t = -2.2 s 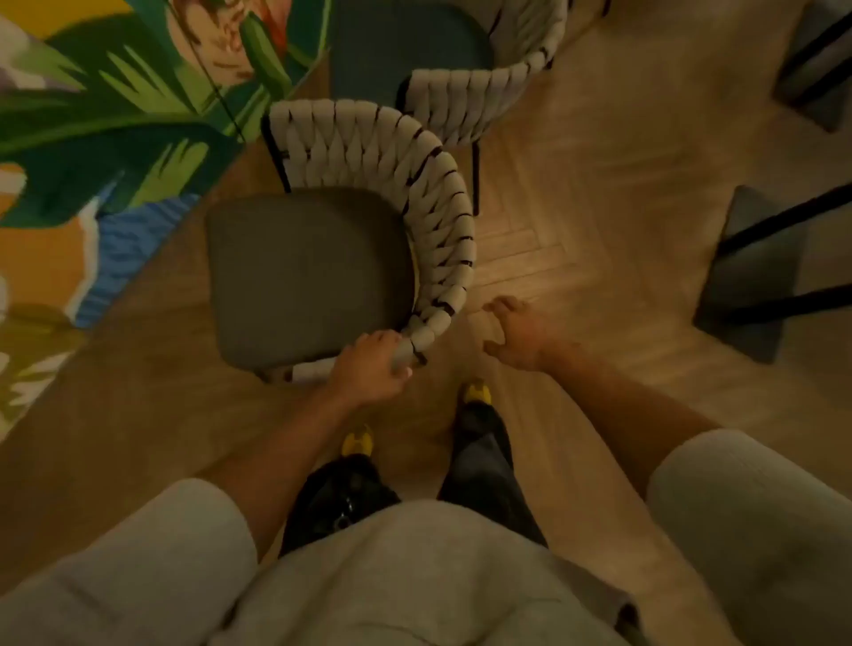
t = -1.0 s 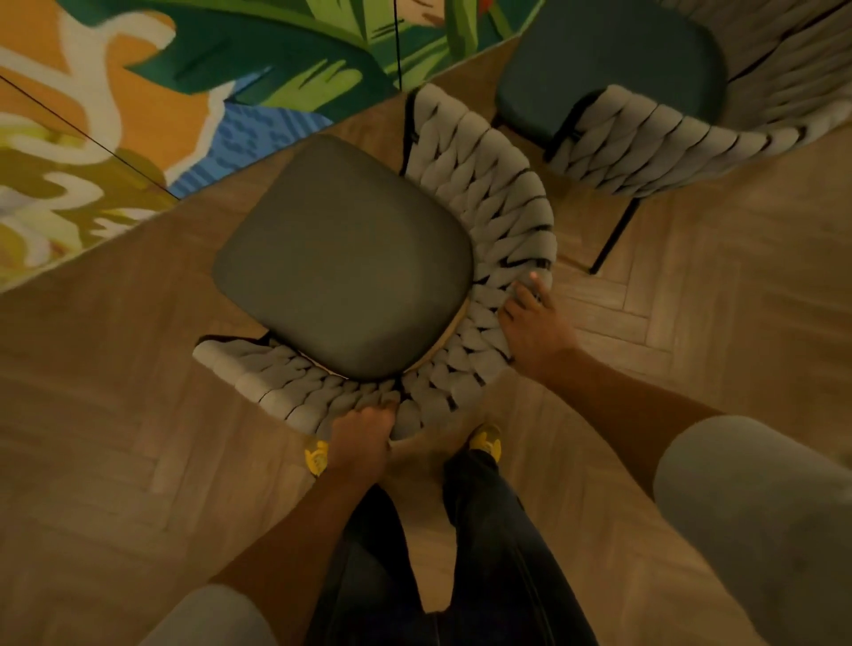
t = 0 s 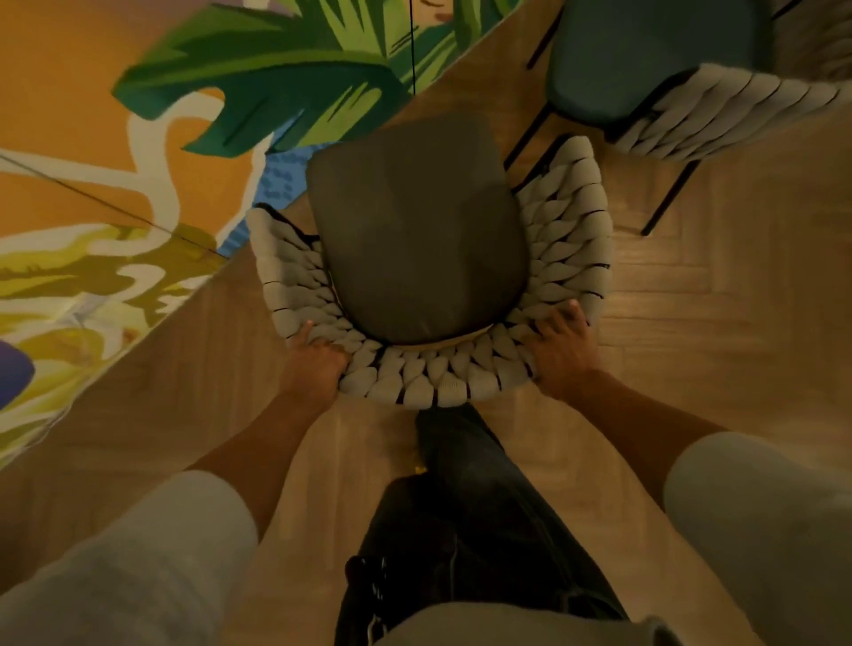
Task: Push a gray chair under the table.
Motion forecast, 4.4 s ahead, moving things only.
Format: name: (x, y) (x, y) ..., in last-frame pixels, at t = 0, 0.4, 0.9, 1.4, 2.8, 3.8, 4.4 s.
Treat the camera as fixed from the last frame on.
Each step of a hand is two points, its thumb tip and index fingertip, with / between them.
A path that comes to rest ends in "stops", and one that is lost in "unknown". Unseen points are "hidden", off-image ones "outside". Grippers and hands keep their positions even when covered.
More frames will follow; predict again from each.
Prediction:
gray-seat woven chair: (426, 260) (424, 231) (412, 267) (492, 287) (561, 319) (773, 339) outside
left hand: (336, 378)/(340, 367) (284, 351)/(301, 328) (250, 340)/(273, 329) (340, 273)/(354, 279) (449, 233)/(469, 250) (672, 232)/(692, 253) (826, 238)/(831, 266)
right hand: (532, 378)/(526, 341) (493, 376)/(501, 339) (428, 438)/(449, 399) (432, 439)/(456, 429) (413, 351)/(436, 372) (624, 347)/(641, 363) (764, 351)/(769, 366)

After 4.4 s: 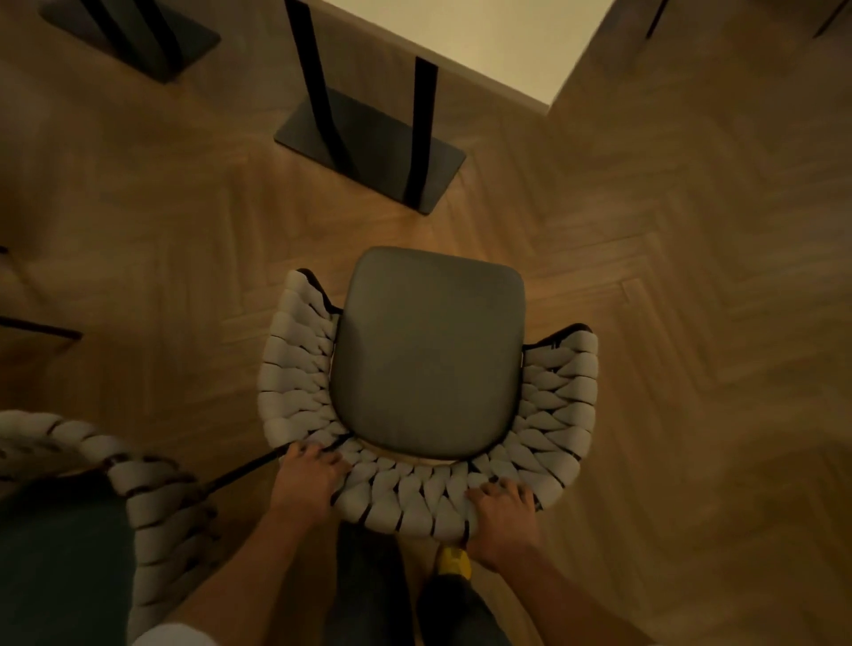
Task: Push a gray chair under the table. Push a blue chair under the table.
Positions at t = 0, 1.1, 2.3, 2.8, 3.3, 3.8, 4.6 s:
gray-seat woven chair: (426, 384) (376, 236) (356, 182) (303, 210) stops
blue-seat woven chair: (87, 539) (87, 539) (87, 539) (87, 539) (86, 594) (127, 587) (111, 584)
left hand: (326, 493)/(349, 458) (261, 264)/(285, 256) (216, 230)/(221, 195) (101, 324)/(87, 331) (27, 448)/(4, 483) (71, 414)/(73, 468) (96, 517)/(80, 519)
right hand: (468, 541)/(469, 498) (385, 326)/(406, 305) (277, 212)/(297, 209) (176, 211)/(177, 207) (39, 336)/(19, 334) outside outside

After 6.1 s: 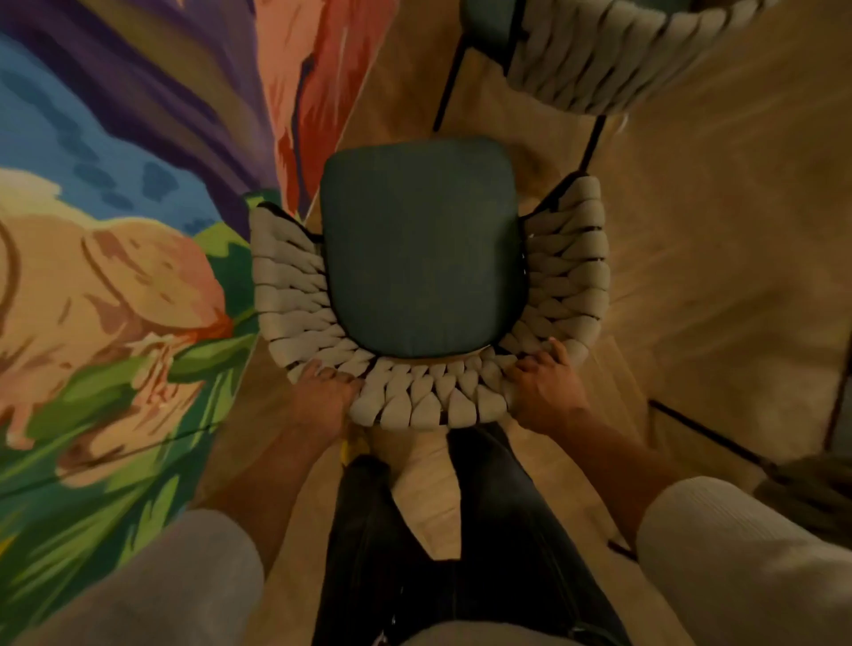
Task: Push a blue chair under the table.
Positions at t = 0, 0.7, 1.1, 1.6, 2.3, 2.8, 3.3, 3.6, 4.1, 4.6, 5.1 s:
blue-seat woven chair: (426, 280) (444, 325) (548, 346) (595, 306) (688, 248) (820, 235) outside outside outside outside (746, 440)
left hand: (331, 430)/(351, 404) (325, 388)/(345, 377) (394, 359)/(414, 354) (429, 301)/(453, 301) (516, 222)/(529, 230) (620, 194)/(639, 210) (727, 164)/(734, 184) (786, 152)/(789, 170) outside outside outside
right hand: (509, 406)/(506, 370) (470, 484)/(482, 454) (498, 502)/(514, 480) (497, 454)/(521, 439) (549, 378)/(573, 364) (657, 349)/(673, 345) (731, 313)/(748, 315) (781, 293)/(800, 303) outside outside outside

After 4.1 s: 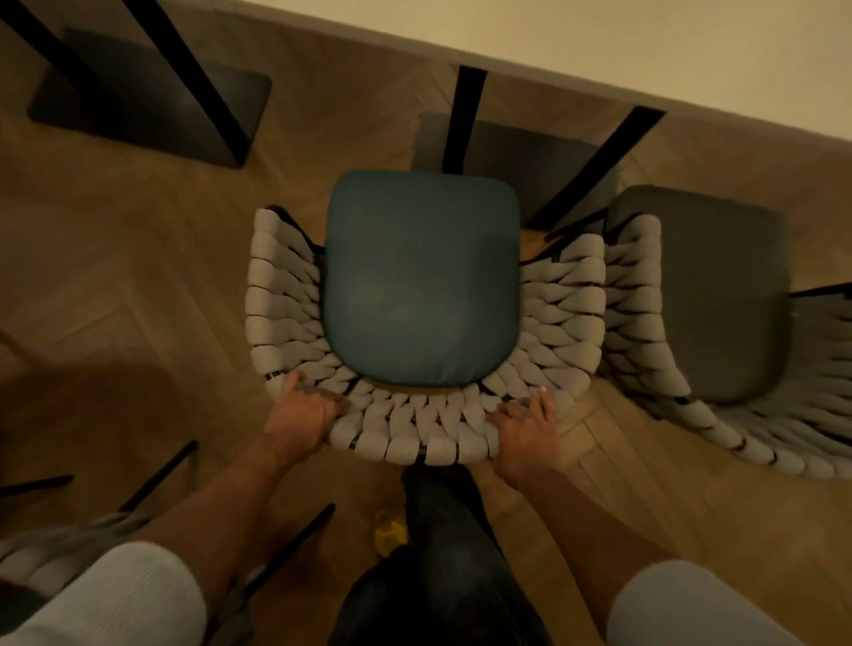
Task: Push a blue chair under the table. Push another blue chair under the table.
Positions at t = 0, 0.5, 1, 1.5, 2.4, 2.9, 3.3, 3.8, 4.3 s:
blue-seat woven chair: (423, 306) (424, 263) (396, 266) stops
blue-seat woven chair: (67, 566) (67, 566) (67, 566) (67, 566) (163, 613) (161, 610) (145, 641) outside (128, 573)
left hand: (329, 427)/(348, 406) (312, 362)/(334, 352) (127, 406)/(141, 372) outside (129, 626)/outside outside outside outside outside
right hand: (493, 453)/(492, 426) (468, 409)/(479, 371) (222, 383)/(232, 365) outside outside outside outside outside outside

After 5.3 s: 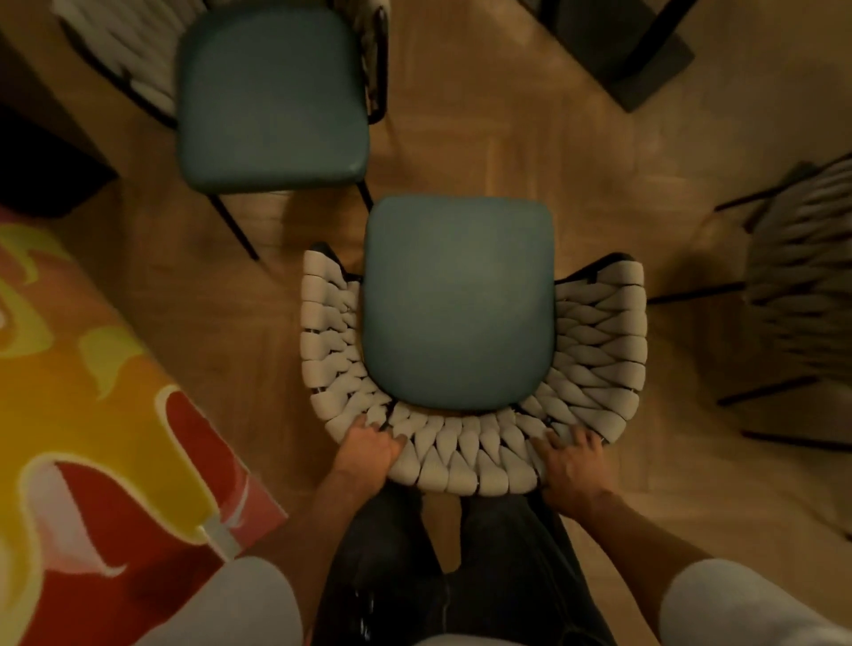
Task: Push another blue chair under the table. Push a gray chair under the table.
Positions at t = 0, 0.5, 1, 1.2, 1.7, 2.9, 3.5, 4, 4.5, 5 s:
blue-seat woven chair: (463, 336) (478, 366) (507, 301) (517, 277) (543, 222) (619, 147) (639, 142) (667, 122) stops
left hand: (375, 464)/(398, 432) (357, 468)/(392, 437) (398, 338)/(420, 335) (416, 302)/(433, 303) (452, 212)/(472, 218) (590, 67)/(600, 79) (596, 39)/(627, 15) outside (312, 23)/(308, 25) outside
right hand: (540, 485)/(535, 432) (515, 537)/(523, 478) (523, 444)/(536, 408) (539, 408)/(548, 376) (561, 315)/(573, 292) (683, 162)/(692, 151) (691, 117)/(695, 117) (561, 30)/(571, 20) outside outside

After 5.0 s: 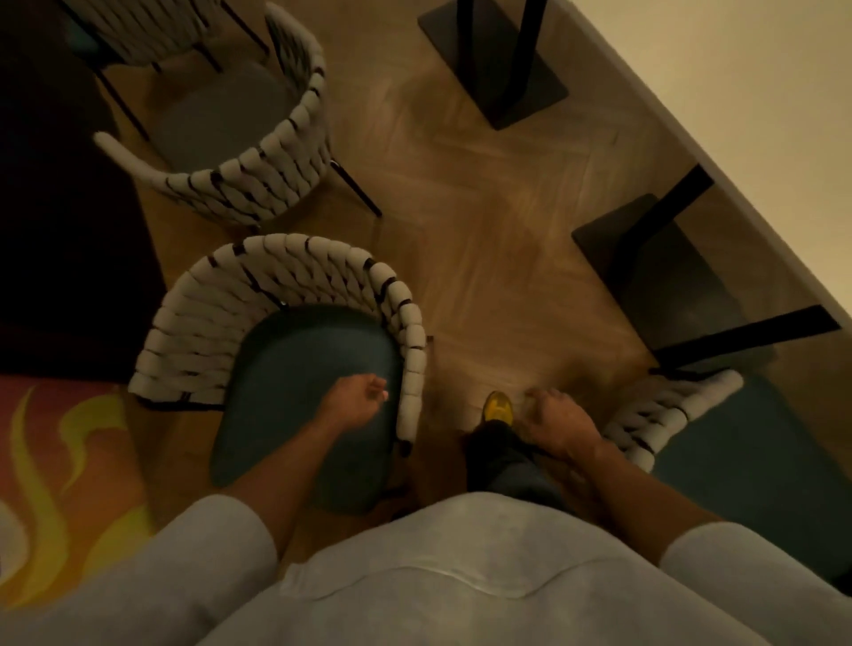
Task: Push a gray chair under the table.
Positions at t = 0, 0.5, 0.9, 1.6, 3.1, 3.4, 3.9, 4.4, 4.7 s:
blue-seat woven chair: (293, 366) (293, 366) (293, 366) (311, 396) (328, 442) (324, 455) (333, 447) (376, 390) (414, 353)
left hand: (383, 395)/(383, 388) (437, 282)/(437, 281) (388, 210)/(390, 210) (337, 231)/(328, 286) (305, 299)/(313, 325) (301, 310)/(306, 336) (254, 293)/(290, 323) (241, 261)/(292, 275) (271, 243)/(308, 250)
right hand: (519, 419)/(530, 398) (556, 280)/(555, 271) (485, 178)/(485, 179) (296, 181)/(283, 194) (204, 309)/(202, 348) (195, 327)/(196, 360) (176, 340)/(194, 362) (203, 335)/(237, 346) (250, 332)/(284, 332)

